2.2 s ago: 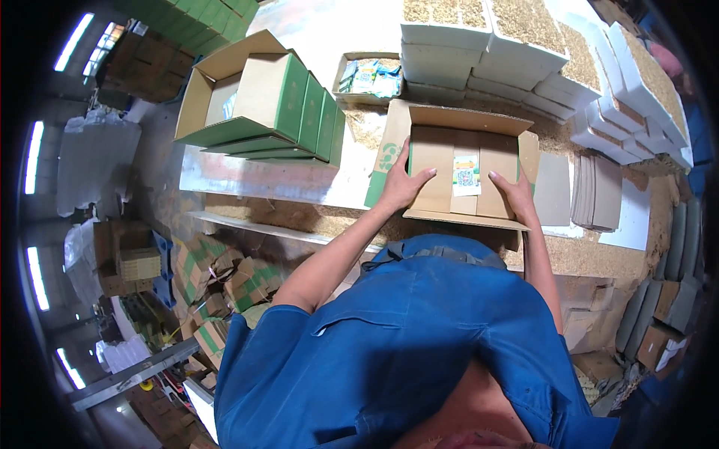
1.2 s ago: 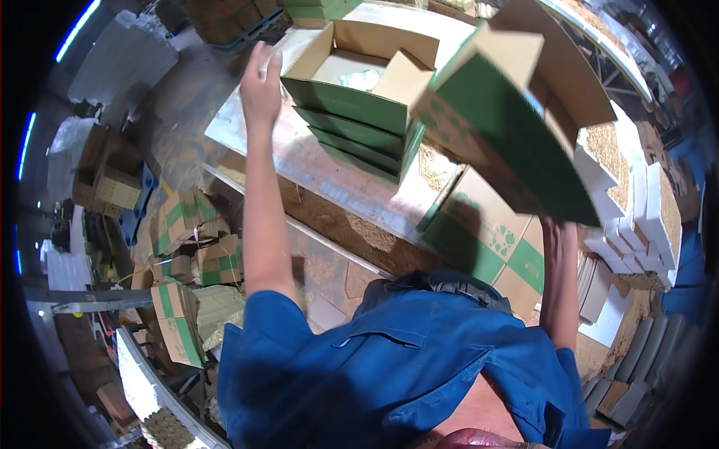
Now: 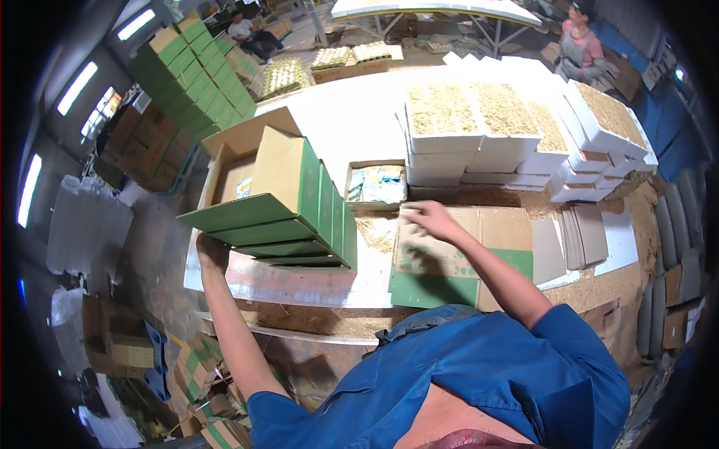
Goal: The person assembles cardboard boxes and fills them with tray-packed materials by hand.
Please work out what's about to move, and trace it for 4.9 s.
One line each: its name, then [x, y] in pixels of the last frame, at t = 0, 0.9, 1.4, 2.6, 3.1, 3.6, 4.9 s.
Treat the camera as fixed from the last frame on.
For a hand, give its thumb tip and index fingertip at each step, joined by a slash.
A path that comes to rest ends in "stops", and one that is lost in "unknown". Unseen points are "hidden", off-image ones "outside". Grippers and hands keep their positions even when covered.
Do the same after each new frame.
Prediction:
green and brown cardboard box: [463, 258] [466, 244] [484, 252] [487, 254] [482, 248] [474, 255] [467, 250]
left hand: [201, 223]/[216, 214] [396, 274]/[391, 262] [402, 263]/[406, 265] [451, 251]/[434, 213] [456, 306]/[468, 259] [454, 271]/[442, 235] [432, 239]/[414, 201]
right hand: [403, 215]/[402, 209] [537, 238]/[545, 224] [549, 213]/[559, 200] [530, 234]/[526, 210] [526, 212]/[518, 199] [527, 229]/[517, 217] [519, 218]/[509, 208]

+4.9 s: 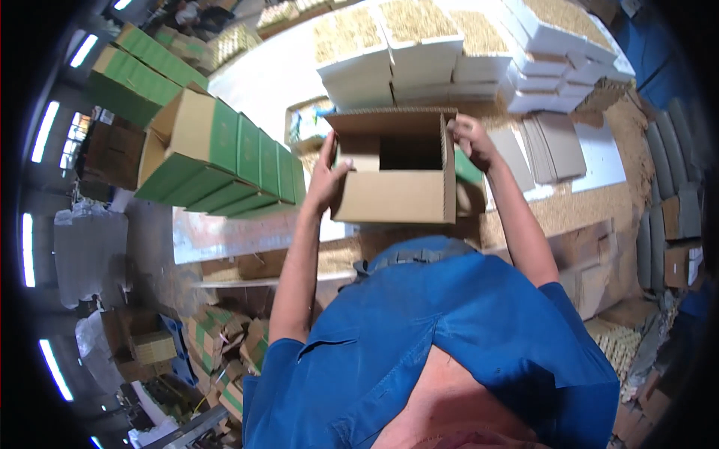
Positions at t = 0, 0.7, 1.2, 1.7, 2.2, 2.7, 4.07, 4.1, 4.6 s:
green and brown cardboard box: [393, 168] [389, 177] [391, 182] [385, 182] [395, 185] [373, 174] [400, 181] stops
white foam tray of husks: [418, 25] [418, 25] [418, 25] [418, 25] [418, 25] [418, 25] [418, 25] [418, 27] [438, 48]
left hand: [352, 163]/[332, 131] [356, 219]/[358, 213] [370, 269]/[400, 241] [361, 206]/[329, 178] [364, 228]/[346, 195] [333, 193]/[318, 154] [347, 177]/[353, 175] stops
right hand: [446, 127]/[437, 119] [433, 144]/[431, 109] [386, 146]/[428, 94] [413, 124]/[409, 108] [449, 169]/[440, 165] [419, 180]/[425, 163] [447, 42]/[461, 52] [447, 38]/[456, 53] [473, 63]/[470, 69]

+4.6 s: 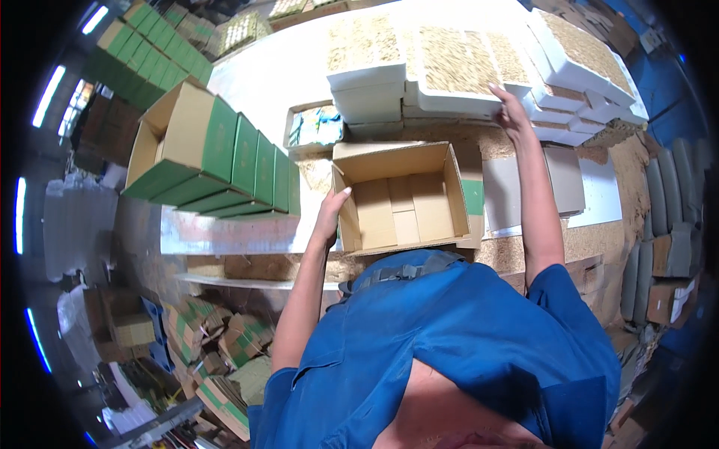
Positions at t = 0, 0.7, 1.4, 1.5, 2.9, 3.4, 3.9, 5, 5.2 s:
green and brown cardboard box: [400, 202] [351, 200] [398, 201] stops
white foam tray of husks: [458, 67] [405, 221] [388, 211] [394, 208] [409, 205] [402, 208] stops
grey cardboard sheet: [503, 191] [503, 191] [503, 191] [503, 191] [503, 191] [501, 188] [499, 190] [560, 146] [554, 112]
left hand: [345, 192]/[352, 185] [344, 186]/[353, 186] [336, 182]/[332, 168] [361, 190]/[345, 159] [408, 235]/[420, 181] [383, 205]/[381, 175] [313, 167]/[306, 156] [302, 130]/[295, 131] [303, 127]/[296, 130]
right hand: [490, 86]/[485, 90] [483, 145]/[485, 151] [436, 162]/[422, 156] [437, 164]/[424, 157] [499, 218]/[525, 198] [523, 200]/[525, 196] [509, 228]/[522, 225] [579, 201]/[579, 198] [588, 175]/[587, 170]

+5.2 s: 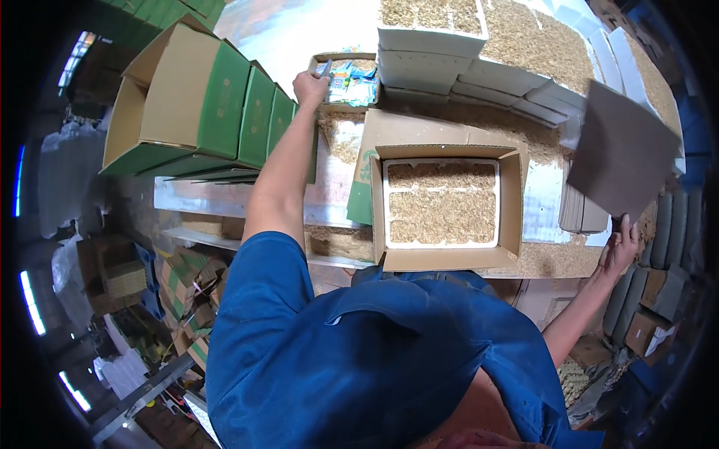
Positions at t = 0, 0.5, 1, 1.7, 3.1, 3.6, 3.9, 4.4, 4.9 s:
green and brown cardboard box: [445, 208] [445, 208] [445, 208] [437, 203] outside [143, 93] [137, 91] [138, 83] [138, 83]
green and brown cardboard box: [364, 171] [364, 171] [364, 171] [364, 171] [364, 171] [364, 171] [364, 171] [364, 171] [437, 163]
grey cardboard sheet: [621, 152] [487, 203] [443, 211] [443, 211] [443, 211] [443, 211] [443, 211] hidden hidden
small colourful packet: [324, 70] [320, 65] [386, 127] [447, 218] hidden hidden hidden hidden hidden
left hand: [329, 80]/[320, 81] [321, 73]/[316, 75] [369, 147]/[373, 144] [377, 199]/[371, 177] [110, 153]/[119, 127] [123, 169]/[132, 145] [121, 159]/[129, 135] [118, 165]/[132, 139] [123, 185]/[130, 167]
right hand: [626, 217]/[626, 211] [555, 164]/[559, 151] [488, 192]/[492, 171] [495, 208]/[496, 184] outside [158, 94]/[213, 95] [171, 80]/[221, 100] [338, 81]/[347, 90] [506, 200]/[510, 191]

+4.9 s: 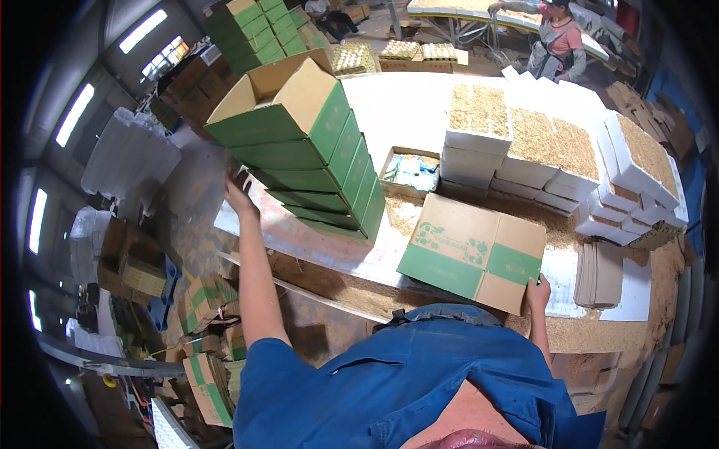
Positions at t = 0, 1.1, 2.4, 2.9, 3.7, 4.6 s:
green and brown cardboard box: [474, 253] [489, 229] [468, 238] [464, 235] [468, 239] [449, 241]
left hand: [225, 173]/[233, 166] [416, 227]/[417, 215] [429, 217]/[431, 209] [470, 228]/[465, 199] [453, 246]/[431, 200] [443, 235]/[437, 211]
right hand: [529, 281]/[533, 275] [569, 241]/[581, 225] [559, 235]/[575, 201] [528, 231]/[536, 203] [537, 210]/[537, 197] [497, 288]/[516, 255]

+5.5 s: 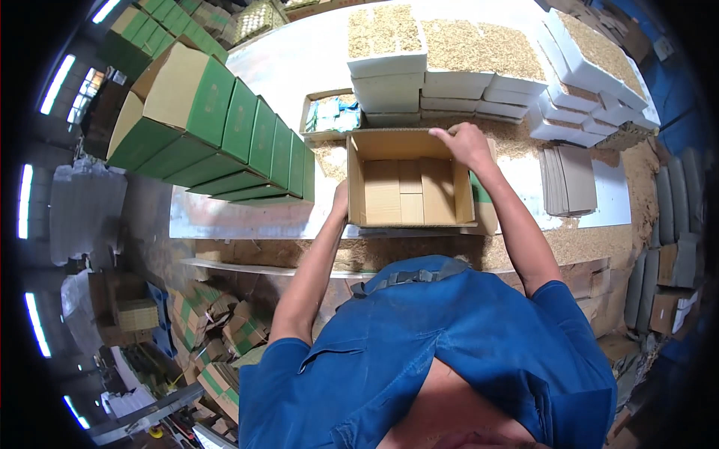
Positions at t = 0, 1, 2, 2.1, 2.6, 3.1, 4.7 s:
green and brown cardboard box: [410, 180] [420, 172] [377, 180] [372, 180] [410, 193] [399, 180] [399, 180]
white foam tray of husks: [385, 36] [384, 58] [430, 174] [425, 179] [397, 184] [411, 179] [407, 189]
grey cardboard sheet: [575, 178] [575, 178] [575, 178] [575, 178] [575, 178] [575, 178] [560, 169]
left hand: [351, 173]/[360, 182] [376, 176]/[356, 154] [364, 163]/[369, 160] [369, 161]/[375, 159] [341, 166]/[366, 168] [410, 199]/[405, 148] [400, 199]/[404, 162]
right hand: [431, 130]/[451, 139] [426, 64]/[432, 74] [493, 135]/[487, 133] [484, 133]/[482, 135] [438, 145]/[449, 145] [431, 145]/[430, 142] [550, 178]/[550, 178]

